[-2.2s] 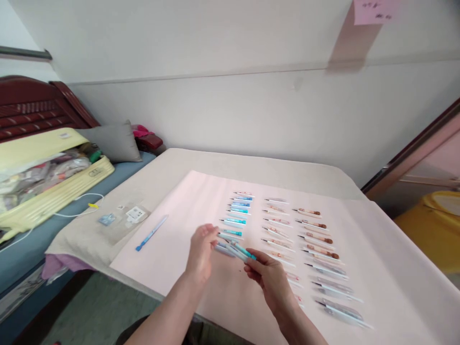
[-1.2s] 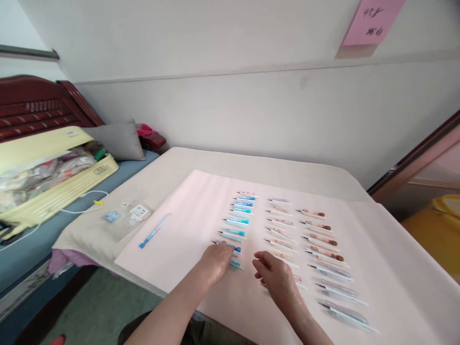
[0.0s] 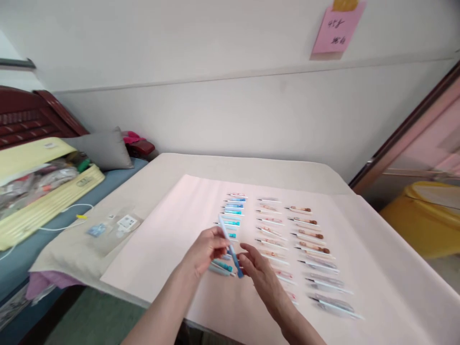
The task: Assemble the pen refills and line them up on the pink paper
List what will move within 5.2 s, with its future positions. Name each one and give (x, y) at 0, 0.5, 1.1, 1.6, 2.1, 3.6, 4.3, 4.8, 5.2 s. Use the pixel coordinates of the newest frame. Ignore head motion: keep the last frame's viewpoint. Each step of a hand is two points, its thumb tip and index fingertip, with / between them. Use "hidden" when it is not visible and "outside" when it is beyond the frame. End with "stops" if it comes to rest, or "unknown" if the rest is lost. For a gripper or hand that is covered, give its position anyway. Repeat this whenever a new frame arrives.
light blue pen with blue end: (231, 247) (242, 267) (240, 264) (239, 264) (236, 252) (234, 249) (239, 256) (252, 269) (245, 264)
left hand: (229, 242)/(228, 239) (233, 239)/(238, 236) (235, 242)/(237, 242) (234, 240)/(235, 242) (233, 241)/(236, 234) (226, 233)/(228, 239) (240, 246)/(239, 249) (258, 267)/(259, 264) (251, 256)/(252, 256)
right hand: (242, 255)/(239, 247) (243, 254)/(237, 268) (242, 256)/(235, 271) (242, 256)/(234, 270) (241, 258)/(242, 272) (245, 255)/(246, 250) (246, 258)/(249, 263) (256, 250)/(248, 249) (253, 251)/(244, 247)

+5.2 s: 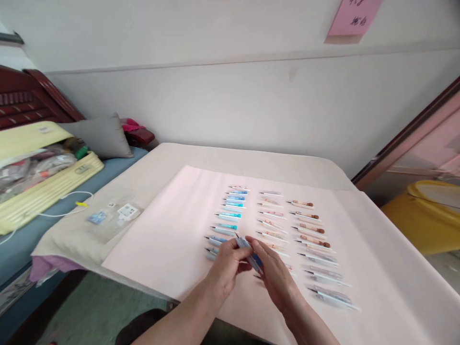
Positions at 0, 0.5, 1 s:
light blue pen with blue end: (250, 255) (235, 243) (231, 250)
left hand: (253, 247)/(253, 247) (239, 238)/(238, 239) (208, 218)/(206, 216)
right hand: (255, 242)/(246, 238) (244, 249)/(243, 244) (240, 257)/(239, 251)

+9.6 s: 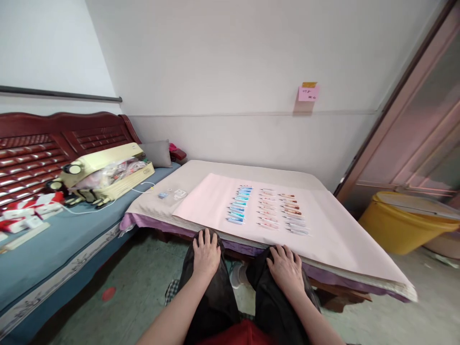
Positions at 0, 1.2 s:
right hand: (273, 259)/(271, 249) (276, 271)/(270, 253)

